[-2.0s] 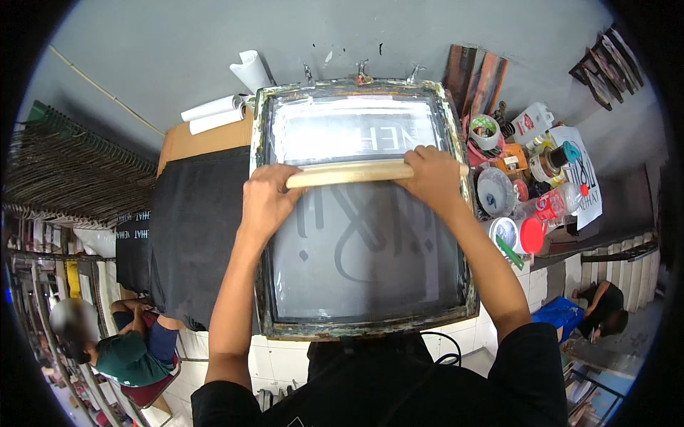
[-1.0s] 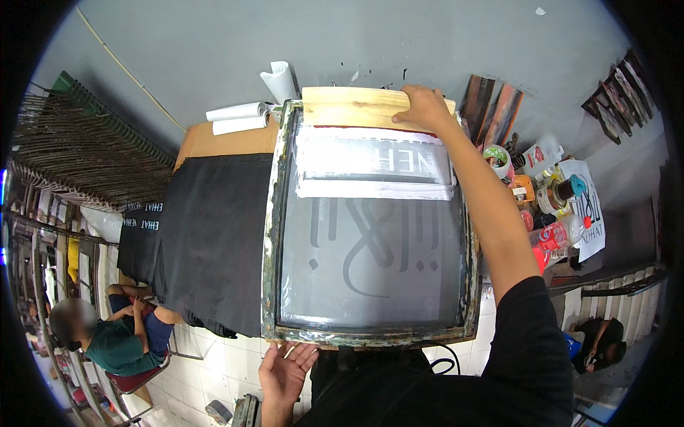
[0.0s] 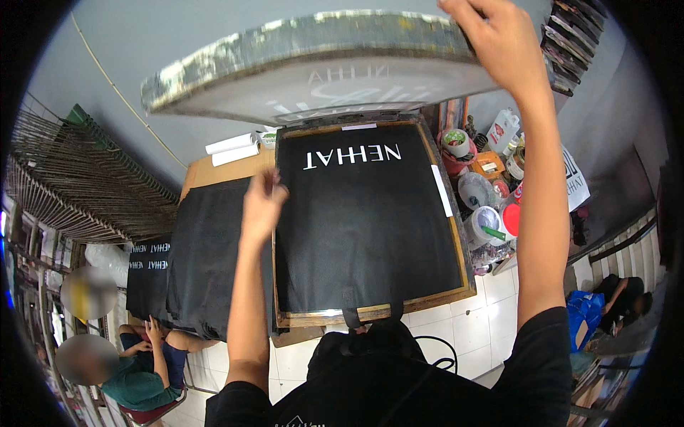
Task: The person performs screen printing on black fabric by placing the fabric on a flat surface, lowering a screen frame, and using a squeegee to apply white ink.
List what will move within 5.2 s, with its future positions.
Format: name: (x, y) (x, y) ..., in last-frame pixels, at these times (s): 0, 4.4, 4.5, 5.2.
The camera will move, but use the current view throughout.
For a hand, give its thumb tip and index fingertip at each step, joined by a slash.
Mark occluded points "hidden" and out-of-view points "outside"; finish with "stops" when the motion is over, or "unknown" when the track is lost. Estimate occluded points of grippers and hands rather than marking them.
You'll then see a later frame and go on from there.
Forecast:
screen printing frame: (337, 75) hidden (368, 55) (366, 210)
black fabric bag: (216, 256) (366, 221) (373, 218) hidden
left hand: (286, 189)/(275, 172) (448, 192)/(433, 153) (444, 174)/(428, 140) (326, 318)/(338, 320)

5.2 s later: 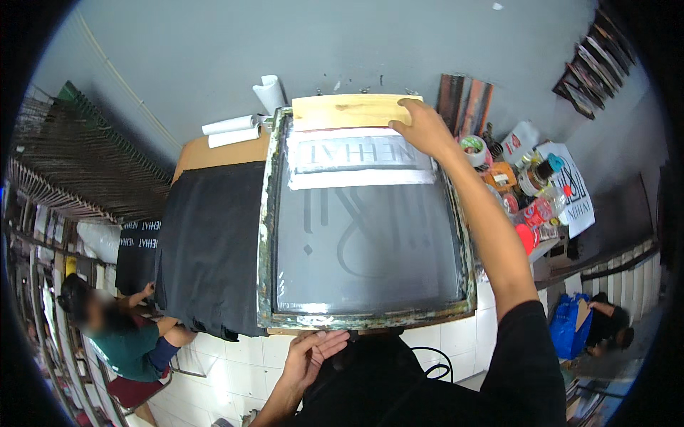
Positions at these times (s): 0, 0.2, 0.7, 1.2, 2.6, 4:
wooden squeegee: (357, 112) (359, 112) (365, 178) (363, 149) (368, 178) (355, 106)
left hand: (316, 331)/(329, 333) (314, 328)/(330, 332) (316, 327)/(331, 339) (308, 321)/(321, 338) (312, 191)/(307, 176) (243, 339)/(257, 333)
right hand: (393, 124)/(403, 102) (373, 119)/(379, 91) (389, 184)/(386, 174) (377, 154)/(377, 142) (391, 187)/(397, 174) (433, 126)/(438, 95)

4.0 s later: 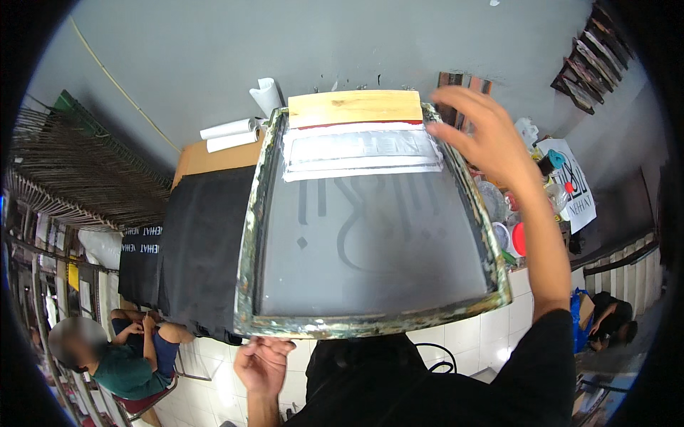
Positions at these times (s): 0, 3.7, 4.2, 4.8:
screen printing frame: (366, 213) hidden hidden (387, 80)
black fabric bag: (206, 251) (366, 227) (366, 225) (432, 231)
left hand: (248, 344)/(262, 338) (434, 169)/(394, 132) (432, 167)/(393, 129) (352, 139)/(366, 115)

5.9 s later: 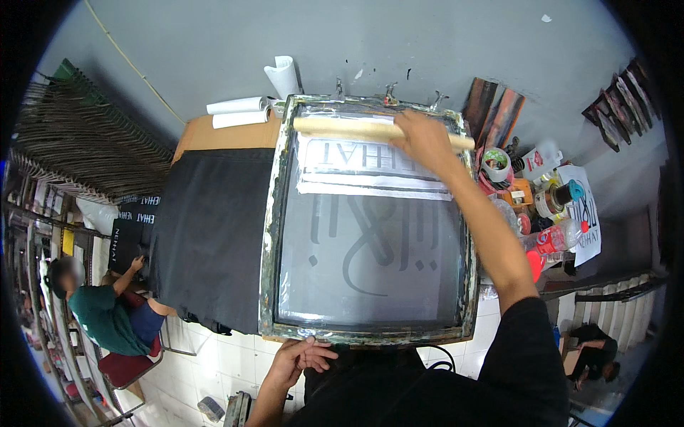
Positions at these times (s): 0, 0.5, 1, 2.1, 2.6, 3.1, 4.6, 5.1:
wooden squeegee: (382, 130) (380, 171) (386, 111) (384, 189) (384, 138) (379, 106) hidden hidden
screen printing frame: (370, 222) (374, 221) (373, 222) (373, 222) (370, 221) (370, 222) (395, 40) (420, 52)
black fabric bag: hidden hidden hidden hidden hidden hidden (222, 242) (131, 270)
left hand: (308, 336)/(326, 346) (300, 334)/(309, 357) (319, 152)/(311, 141) (318, 199)/(314, 178) (292, 342)/(302, 351) (279, 346)/(298, 341) (139, 250)/(127, 242) (261, 257)/(255, 248)
right hand: (393, 143)/(399, 124) (398, 178)/(397, 168) (395, 125)/(407, 109) (405, 197)/(414, 185) (400, 151)/(417, 139) (394, 116)/(404, 92) unknown

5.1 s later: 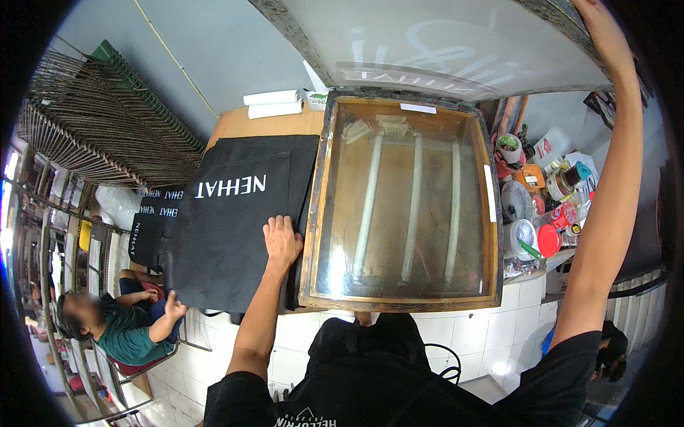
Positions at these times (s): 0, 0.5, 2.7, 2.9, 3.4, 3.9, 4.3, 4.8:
wooden squeegee: hidden hidden hidden hidden (408, 96) (409, 118) (411, 170) (412, 109)
screen printing frame: (438, 43) (435, 46) (469, 40) (444, 93) (405, 197) (398, 200) (403, 196) (406, 192)
black fabric bag: (302, 176) (302, 220) (448, 200) (448, 200) hidden hidden hidden hidden
left hand: (295, 234)/(289, 225) (373, 264)/(375, 226) (479, 108)/(457, 93) (369, 144)/(403, 118) (363, 308)/(371, 311) (356, 303)/(369, 315) (356, 294)/(362, 317) (362, 202)/(362, 209)
right hand: outside outside outside (547, 72)/(544, 82) (440, 109)/(448, 92) (422, 127)/(424, 113) (431, 175)/(428, 169) (422, 118)/(428, 106)

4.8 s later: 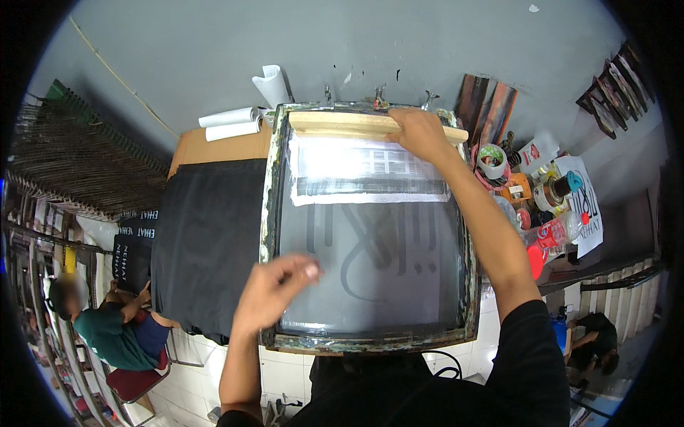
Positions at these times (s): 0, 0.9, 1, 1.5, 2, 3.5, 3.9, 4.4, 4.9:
wooden squeegee: (376, 127) (378, 167) (379, 173) (377, 193) (368, 116) hidden hidden hidden hidden
screen printing frame: (370, 228) (370, 228) (370, 228) (370, 228) (365, 227) (382, 36) (399, 49) (405, 48) hidden
black fabric bag: hidden hidden hidden hidden hidden (329, 240) (204, 266) (162, 300) (162, 300)
black fabric bag: (208, 246) (208, 246) (208, 246) (208, 246) (208, 246) (208, 246) (218, 243) (227, 240) (256, 265)
left hand: (312, 264)/(315, 267) (315, 176)/(308, 164) (316, 181)/(308, 169) (288, 262)/(278, 246) (287, 352)/(309, 350) (233, 257)/(227, 253) (181, 264)/(167, 251) (264, 271)/(251, 261) (305, 301)/(305, 276)
right hand: (388, 137)/(395, 122) (392, 177)/(414, 164) (393, 181)/(415, 168) (410, 200)/(416, 190) (386, 129)/(398, 109) unknown

